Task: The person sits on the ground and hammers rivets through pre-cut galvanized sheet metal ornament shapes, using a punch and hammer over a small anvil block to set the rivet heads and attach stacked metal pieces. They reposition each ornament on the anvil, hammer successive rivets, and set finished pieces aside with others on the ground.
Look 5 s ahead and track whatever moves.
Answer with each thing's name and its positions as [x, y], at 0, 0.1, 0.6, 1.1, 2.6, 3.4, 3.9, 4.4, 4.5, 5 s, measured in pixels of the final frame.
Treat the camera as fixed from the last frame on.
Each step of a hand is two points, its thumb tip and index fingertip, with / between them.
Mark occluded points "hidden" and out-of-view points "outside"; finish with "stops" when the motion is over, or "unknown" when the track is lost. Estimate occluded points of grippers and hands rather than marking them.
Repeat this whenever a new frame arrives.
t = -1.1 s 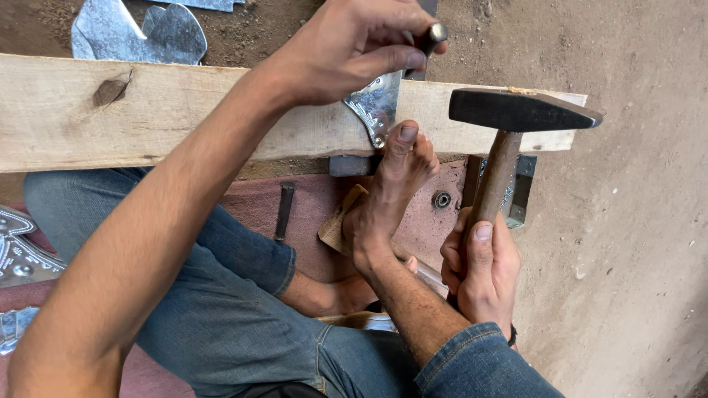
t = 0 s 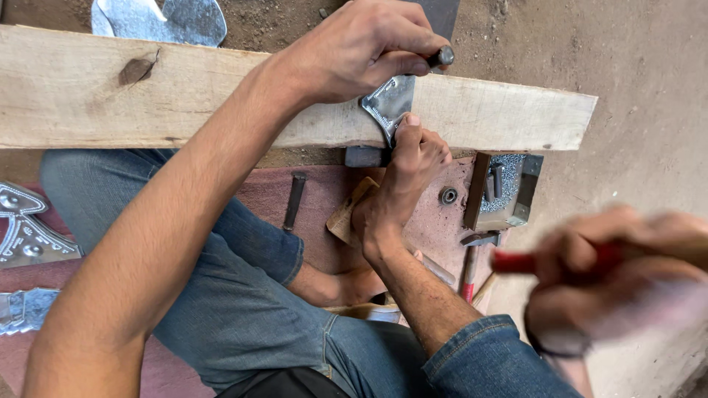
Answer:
steel hammer with red-ended handle: [658, 254] [585, 145] [532, 122] [590, 135] [439, 186] stops
small steel punch: [439, 57] [440, 59] [440, 60] [441, 58] [326, 213] stops
triangular sheet metal ornament: [389, 105] [389, 105] [389, 105] [389, 105] [401, 87] outside outside outside outside outside
wooden mallet: [348, 213] [348, 213] [348, 213] [348, 213] [348, 213] [530, 210] outside [513, 22] [484, 34] [482, 54]
left hand: [419, 68]/[441, 51] [419, 70]/[436, 57] [427, 74]/[444, 56] [423, 74]/[442, 57] [380, 42]/[397, 47] outside outside outside outside outside
right hand: [582, 219]/[533, 219] [550, 203]/[511, 211] [519, 192]/[500, 202] [552, 205]/[521, 207] [407, 141]/[430, 132] [430, 140]/[420, 144] [476, 180]/[460, 169] [462, 184]/[445, 182] [445, 182]/[441, 183] [458, 177]/[461, 174]

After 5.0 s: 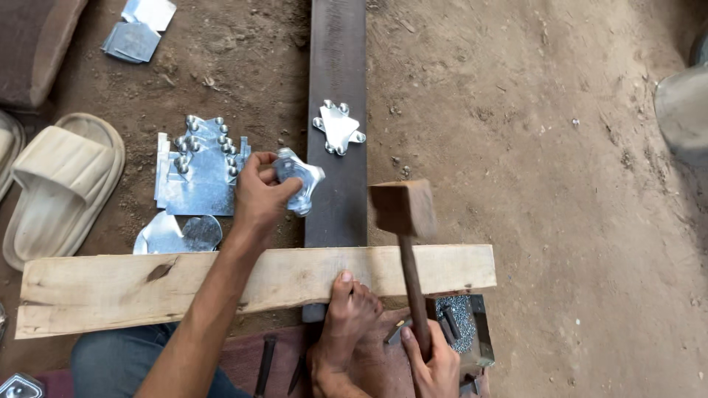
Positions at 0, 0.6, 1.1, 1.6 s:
triangular sheet metal ornament: [299, 180] [321, 206] [318, 210] [324, 205]
wooden mallet: [405, 232] [485, 202] [359, 215] [455, 247]
left hand: [298, 183]/[285, 164] [308, 204]/[298, 196] [310, 207]/[300, 203] [309, 205]/[300, 202]
right hand: [411, 325]/[415, 323] [427, 313]/[415, 311] [401, 317]/[399, 320] [422, 342]/[416, 346]

